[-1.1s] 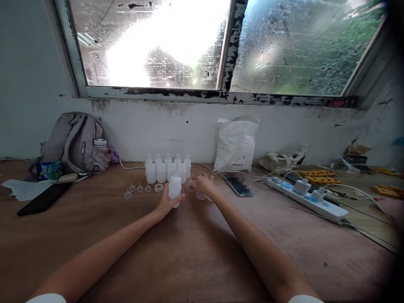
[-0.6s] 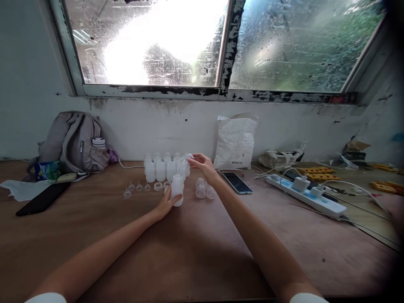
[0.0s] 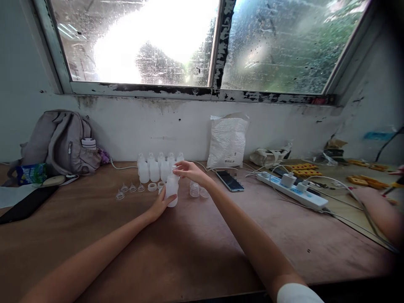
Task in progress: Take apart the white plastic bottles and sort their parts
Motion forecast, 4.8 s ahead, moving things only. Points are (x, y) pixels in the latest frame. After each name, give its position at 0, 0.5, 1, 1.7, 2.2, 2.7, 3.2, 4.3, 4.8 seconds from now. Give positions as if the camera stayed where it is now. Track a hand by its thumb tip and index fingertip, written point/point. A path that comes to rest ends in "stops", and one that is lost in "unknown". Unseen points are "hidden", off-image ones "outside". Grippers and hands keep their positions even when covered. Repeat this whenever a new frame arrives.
white plastic baby bottle: (172, 191) (172, 201) (184, 208) (187, 213) (186, 217) (187, 218) (187, 218) (129, 154) (132, 172)
clear plastic bottle cap: (174, 171) (180, 184) (197, 203) (203, 211) (202, 215) (202, 217) (203, 216) (128, 139) (131, 162)
left hand: (176, 194)/(173, 181) (179, 198)/(179, 193) (188, 219)/(188, 205) (189, 227)/(187, 214) (189, 231)/(188, 217) (191, 233)/(190, 217) (190, 229)/(190, 211) (136, 160)/(134, 154) (138, 175)/(132, 169)
right hand: (174, 171)/(173, 168) (180, 180)/(179, 177) (190, 191)/(189, 197) (197, 184)/(193, 205) (195, 187)/(193, 208) (193, 193)/(194, 212) (186, 199)/(194, 212) (201, 185)/(199, 192) (196, 189)/(195, 196)

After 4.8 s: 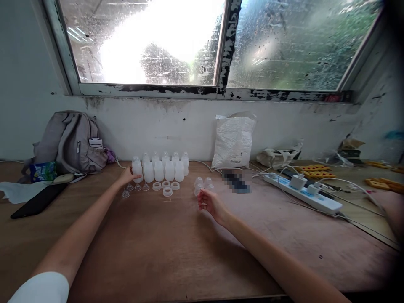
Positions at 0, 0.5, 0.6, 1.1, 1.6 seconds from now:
clear silicone bottle nipple: (126, 194) (126, 194) (126, 194) (138, 194) (178, 208)
right hand: (201, 189)/(200, 196) (192, 198)/(191, 207) (189, 201)/(190, 209) (184, 204)/(185, 210) (192, 207)/(185, 205)

